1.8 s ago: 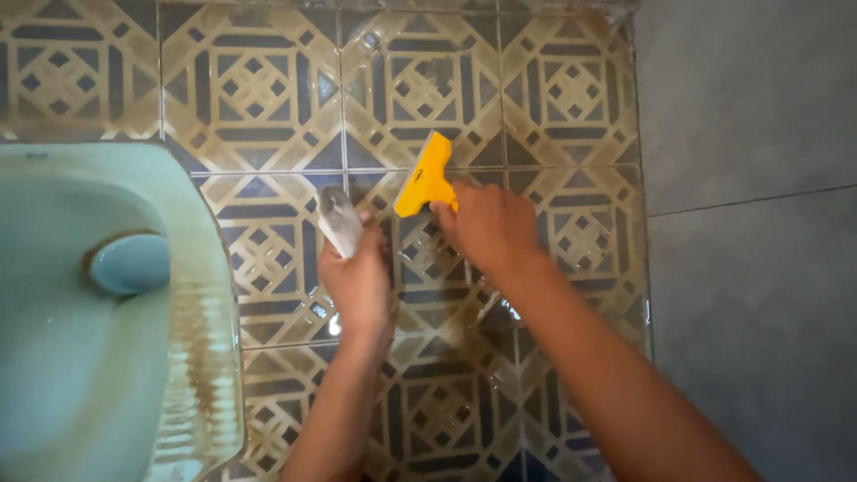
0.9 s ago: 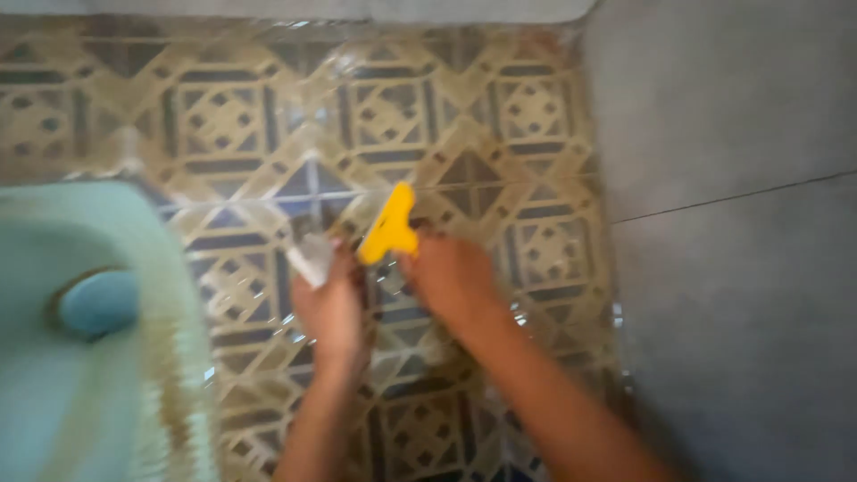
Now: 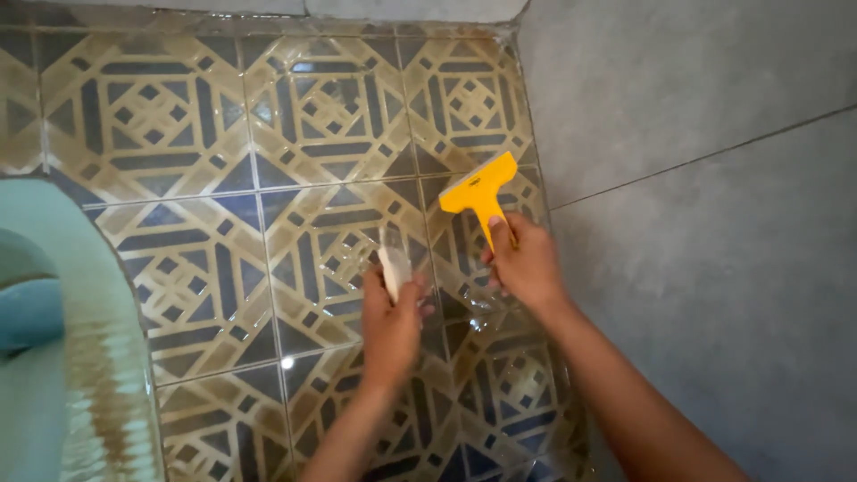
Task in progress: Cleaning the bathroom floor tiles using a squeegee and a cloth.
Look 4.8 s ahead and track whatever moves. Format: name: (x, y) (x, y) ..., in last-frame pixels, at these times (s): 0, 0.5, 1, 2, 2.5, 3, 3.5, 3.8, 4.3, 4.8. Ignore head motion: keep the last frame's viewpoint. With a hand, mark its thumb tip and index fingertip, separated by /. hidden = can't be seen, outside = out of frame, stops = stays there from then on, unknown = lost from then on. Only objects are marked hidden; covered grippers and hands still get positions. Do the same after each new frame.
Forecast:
yellow squeegee: (482, 194) (485, 209) (489, 212) (488, 212) (489, 213) (481, 205) (485, 207) (489, 196) (485, 200) (496, 191)
folded white cloth: (394, 268) (450, 283) (469, 267) (472, 262) (472, 263) (466, 253) (467, 257) (467, 241) (462, 245) (477, 233)
left hand: (415, 277)/(403, 266) (483, 286)/(477, 290) (526, 265)/(495, 242) (523, 257)/(505, 240) (520, 255)/(505, 244) (514, 244)/(503, 238) (515, 247)/(509, 243) (513, 230)/(504, 228) (507, 235)/(497, 229) (523, 224)/(509, 236)
right hand: (493, 221)/(486, 232) (491, 231)/(499, 240) (491, 237)/(498, 248) (498, 236)/(506, 250) (501, 238)/(512, 253) (495, 228)/(505, 241) (498, 232)/(509, 247) (500, 217)/(514, 234) (502, 225)/(515, 239) (500, 227)/(514, 237)

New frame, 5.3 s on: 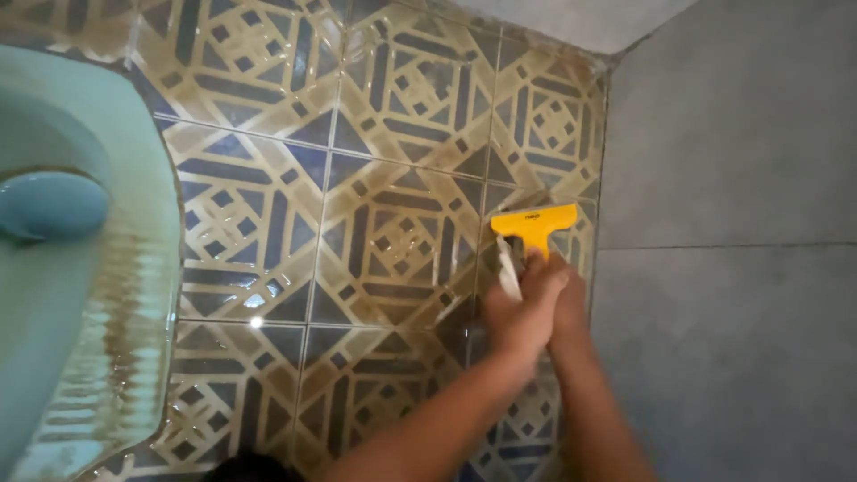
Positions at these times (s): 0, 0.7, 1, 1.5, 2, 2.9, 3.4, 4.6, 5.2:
yellow squeegee: (536, 229) (532, 230) (550, 209) (553, 248) (544, 243) (575, 264) (554, 271) stops
folded white cloth: (508, 269) (504, 270) (524, 242) (528, 296) (518, 283) (449, 287) (502, 286) (519, 289) (511, 288)
left hand: (559, 271)/(543, 265) (553, 269)/(543, 269) (571, 243)/(557, 240) (576, 298)/(569, 297) (557, 281)/(554, 282) (437, 269)/(466, 268) (527, 310)/(474, 262) (493, 283)/(524, 283) (490, 282)/(528, 282)
right hand: (534, 253)/(540, 269) (533, 251)/(538, 268) (542, 236)/(549, 254) (547, 286)/(553, 296) (536, 279)/(544, 290) (572, 303)/(571, 308) (550, 303)/(566, 302) (558, 307)/(564, 303) (557, 301)/(566, 302)

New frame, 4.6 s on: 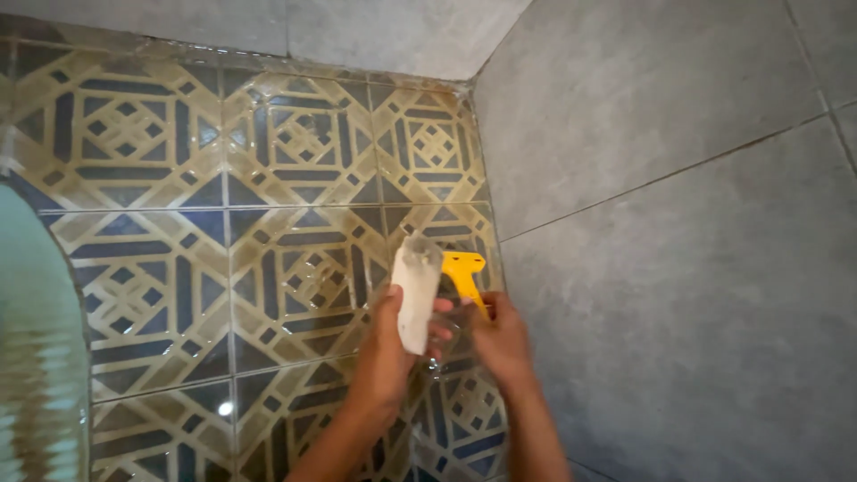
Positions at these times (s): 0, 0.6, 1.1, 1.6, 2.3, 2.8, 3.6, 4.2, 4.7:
yellow squeegee: (462, 273) (463, 272) (455, 250) (428, 215) (413, 227) (445, 164) (455, 236) (423, 271) (427, 249)
folded white cloth: (416, 291) (412, 293) (398, 275) (385, 246) (369, 231) (355, 159) (331, 240) (352, 260) (340, 263)
left hand: (389, 291)/(423, 285) (390, 291)/(429, 284) (385, 279)/(373, 274) (397, 263)/(391, 252) (374, 245)/(370, 231) (355, 183)/(340, 156) (328, 245)/(312, 229) (356, 274)/(341, 251) (346, 275)/(330, 260)
right hand: (471, 301)/(478, 297) (470, 296)/(483, 296) (466, 281)/(468, 287) (435, 257)/(445, 244) (409, 263)/(428, 231) (443, 207)/(467, 166) (464, 264)/(465, 242) (425, 300)/(439, 270) (425, 276)/(444, 257)

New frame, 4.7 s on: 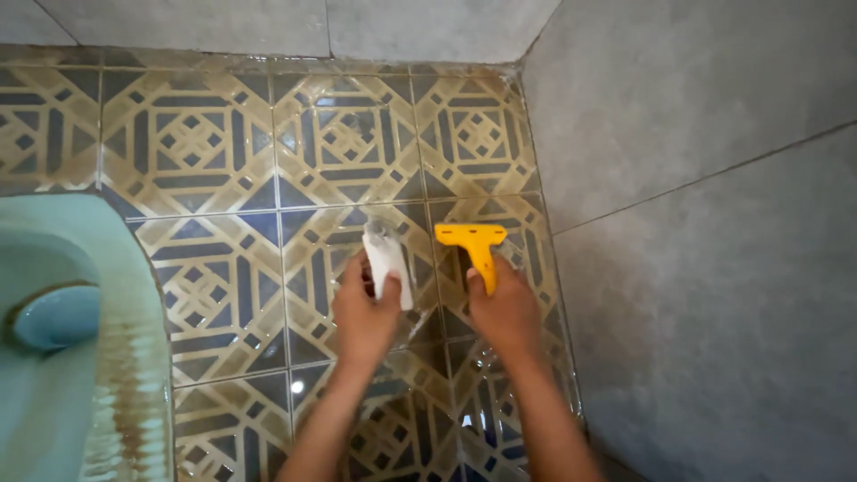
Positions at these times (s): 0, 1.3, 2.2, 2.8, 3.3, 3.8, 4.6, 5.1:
yellow squeegee: (475, 245) (294, 115) outside outside outside outside outside outside
folded white cloth: (387, 261) (200, 167) outside outside outside outside outside outside
green plastic water dipper: hidden hidden outside outside outside hidden (494, 441) (534, 385)
left hand: (393, 273)/(377, 258) (242, 185)/(272, 179) outside outside outside outside outside outside
right hand: (473, 273)/(494, 253) (280, 197)/(334, 152) outside unknown

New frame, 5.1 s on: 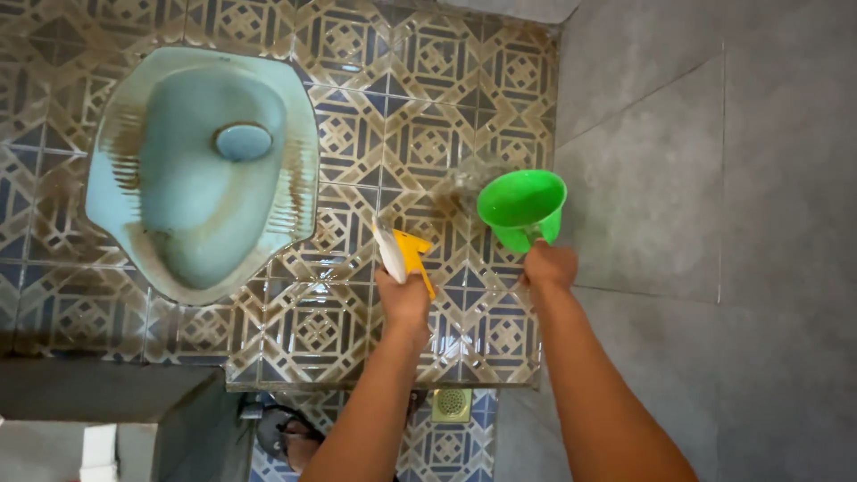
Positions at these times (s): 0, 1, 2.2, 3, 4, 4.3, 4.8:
yellow squeegee: (411, 253) (406, 229) (360, 214) (93, 380) (308, 331) (360, 287) (395, 251)
folded white cloth: (390, 252) (383, 230) (309, 240) (79, 416) (273, 343) (331, 293) (369, 251)
green plastic water dipper: (524, 209) (520, 189) (256, 112) outside (267, 235) (468, 237) (474, 273)
left hand: (417, 271)/(401, 262) (415, 245)/(395, 241) (369, 254)/(364, 245) (115, 414)/(115, 400) (308, 351)/(298, 338) (365, 310)/(349, 298) (396, 269)/(381, 255)
right hand: (537, 241)/(527, 263) (539, 237)/(528, 251) (305, 242)/(315, 224) outside (324, 362)/(337, 382) (497, 346)/(491, 340) (522, 359)/(514, 370)

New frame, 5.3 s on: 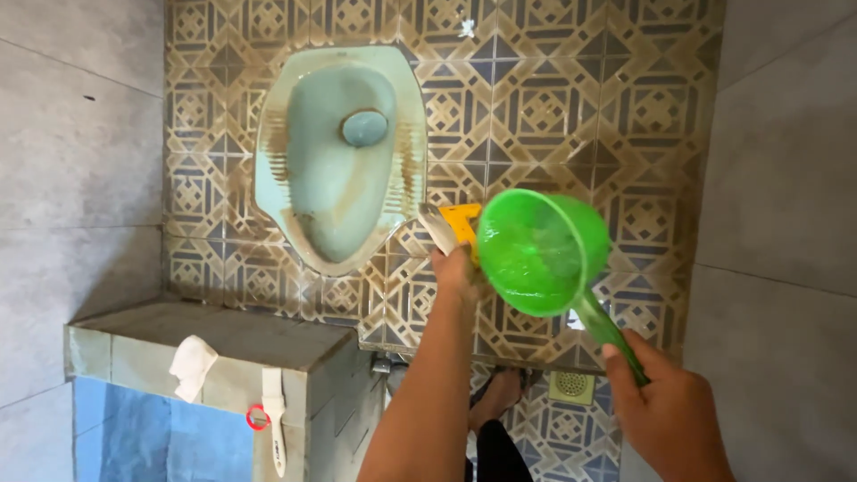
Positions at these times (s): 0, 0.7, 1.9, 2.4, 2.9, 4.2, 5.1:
yellow squeegee: (462, 224) (449, 257) (540, 188) (495, 183) (477, 201) (459, 211) (488, 209)
folded white cloth: (438, 230) (425, 256) (511, 182) (466, 182) (448, 200) (428, 209) (459, 204)
green plastic water dipper: (542, 253) (591, 243) (704, 109) (658, 101) (653, 109) (674, 35) outside
left hand: (469, 241)/(455, 233) (446, 273)/(436, 264) (534, 200)/(523, 195) (492, 202)/(480, 191) (474, 217)/(464, 207) (454, 226)/(446, 220) (484, 226)/(473, 215)
right hand: (607, 349)/(618, 333) (638, 332)/(631, 354) (728, 188)/(713, 208) (688, 153)/(701, 163) (682, 171)/(673, 186) (710, 110)/(722, 126) (713, 116)/(746, 98)

